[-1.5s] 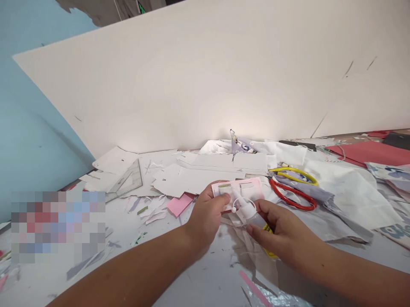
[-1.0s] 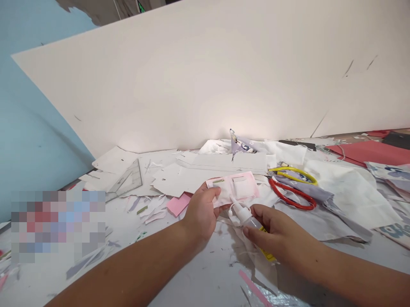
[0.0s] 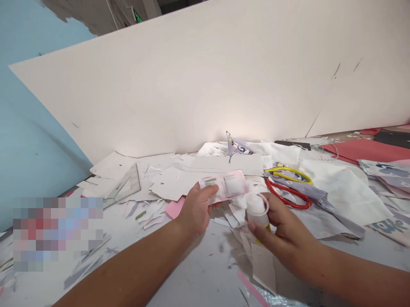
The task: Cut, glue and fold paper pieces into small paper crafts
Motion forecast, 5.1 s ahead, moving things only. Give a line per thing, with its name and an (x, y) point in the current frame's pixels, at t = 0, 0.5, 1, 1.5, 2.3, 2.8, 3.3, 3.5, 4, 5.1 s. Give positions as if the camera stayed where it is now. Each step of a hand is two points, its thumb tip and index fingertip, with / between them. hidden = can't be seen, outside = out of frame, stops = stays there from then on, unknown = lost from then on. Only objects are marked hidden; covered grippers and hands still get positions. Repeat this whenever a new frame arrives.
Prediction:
lilac flowered paper wallet with pink interior: (224, 186) (223, 184) (229, 194) (226, 195) (239, 202) (239, 203) (240, 203) (240, 198) (237, 197) (250, 201)
small glue bottle with yellow label: (258, 216) (259, 191) (259, 190) (259, 185) stops
left hand: (217, 186)/(216, 182) (220, 184)/(217, 177) (228, 194)/(220, 182) (222, 198)/(214, 182) (233, 210)/(222, 186) (236, 212)/(222, 185) (232, 205)/(222, 185) (232, 201)/(227, 183) (226, 196)/(228, 182) (240, 219)/(244, 186)
right hand: (247, 218)/(247, 211) (252, 195)/(255, 181) (250, 198)/(260, 177) (261, 204)/(279, 185) (244, 209)/(246, 216) (244, 208)/(243, 216) (246, 205)/(242, 212) (243, 202)/(238, 208) (241, 207)/(234, 198) (253, 201)/(246, 207)

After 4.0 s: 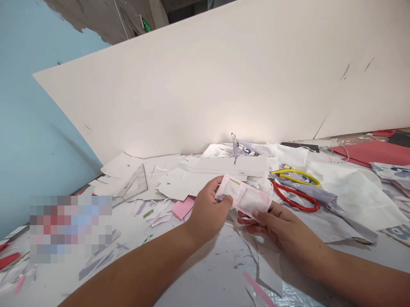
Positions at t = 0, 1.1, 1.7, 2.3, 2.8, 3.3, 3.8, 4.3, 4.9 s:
lilac flowered paper wallet with pink interior: (243, 198) (256, 201) (254, 207) (257, 204) (251, 202) (253, 205) (252, 204) (249, 207) (259, 192)
left hand: (232, 197)/(234, 183) (246, 219)/(250, 187) (255, 209)/(251, 198) (256, 230)/(260, 205) (251, 219)/(250, 196) (248, 204)/(249, 200) (244, 201)/(246, 204) (238, 197)/(236, 201) (254, 208)/(244, 205)
right hand: (247, 208)/(240, 199) (259, 202)/(252, 207) (261, 204)/(249, 217) (256, 204)/(253, 201) (260, 202)/(249, 204) (256, 202)/(243, 201) (258, 200)/(245, 202) (254, 202)/(252, 205) (263, 192)/(262, 197)

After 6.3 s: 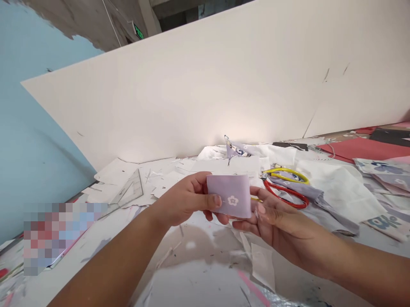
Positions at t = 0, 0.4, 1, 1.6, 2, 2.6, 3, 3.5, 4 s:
lilac flowered paper wallet with pink interior: (229, 195) (237, 227) (227, 196) (247, 226) (244, 229) (246, 224) (249, 222) (242, 202) (217, 188)
left hand: (224, 200)/(225, 192) (235, 218)/(234, 226) (226, 192)/(229, 197) (228, 209)/(237, 207) (229, 212)/(236, 215) (234, 218)/(242, 221) (228, 210)/(236, 217) (233, 206)/(235, 200) (217, 181)/(212, 176)
right hand: (254, 199)/(243, 190) (245, 203)/(247, 200) (284, 163)/(287, 166) (282, 229)/(278, 217) (260, 230)/(252, 238) (263, 221)/(246, 231) (262, 218)/(257, 217) (261, 207)/(260, 202) unknown

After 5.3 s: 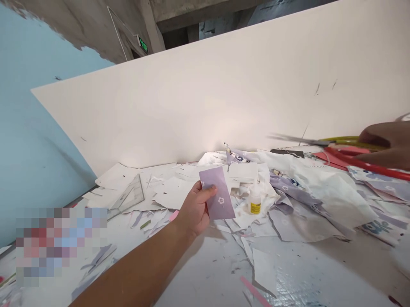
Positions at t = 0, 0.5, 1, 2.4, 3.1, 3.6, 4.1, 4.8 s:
lilac flowered paper wallet with pink interior: (217, 193) (204, 186) (221, 194) (229, 203) (227, 204) (228, 204) (228, 204) (221, 199)
scissors with red and yellow handles: hidden (245, 211) (250, 212) (253, 215) (252, 216) (251, 217) (251, 217) (250, 212)
left hand: (217, 186)/(213, 183) (205, 178)/(201, 176) (220, 183)/(216, 179) (229, 191)/(225, 188) (228, 190)/(225, 190) (228, 192)/(224, 188) (228, 191)/(225, 188) (221, 184)/(217, 182)

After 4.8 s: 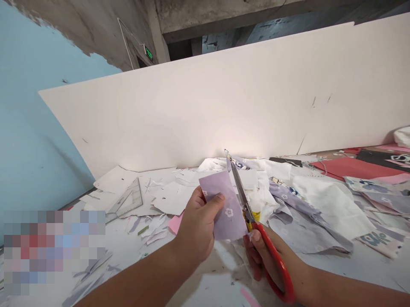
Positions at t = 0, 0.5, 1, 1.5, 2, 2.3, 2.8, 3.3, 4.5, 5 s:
lilac flowered paper wallet with pink interior: (223, 206) (213, 193) (240, 211) (222, 186) (207, 172) (210, 175) (212, 176) stops
scissors with red and yellow handles: (250, 220) (252, 218) (282, 208) (261, 214) (254, 222) (249, 227) stops
left hand: (222, 191)/(219, 189) (215, 182)/(211, 180) (245, 215)/(239, 195) (228, 197)/(216, 175) (214, 181)/(198, 163) (218, 183)/(204, 166) (222, 186)/(206, 168) (223, 185)/(204, 168) (224, 187)/(206, 171) (224, 186)/(207, 171)
right hand: (250, 228)/(249, 250) (253, 245)/(245, 245) (249, 217)/(261, 218) (256, 241)/(245, 232) unknown

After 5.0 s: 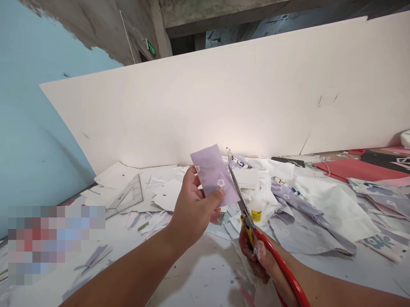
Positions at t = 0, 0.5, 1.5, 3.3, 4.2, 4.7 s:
lilac flowered paper wallet with pink interior: (215, 177) (215, 176) (215, 176) (224, 185) (229, 193) (234, 201)
scissors with red and yellow handles: (249, 225) (250, 225) (250, 225) (251, 223) (256, 223) (258, 223)
left hand: (226, 185)/(209, 169) (226, 185)/(210, 169) (225, 185)/(211, 171) (237, 196)/(223, 183) (237, 204)/(228, 191) (246, 211)/(234, 195)

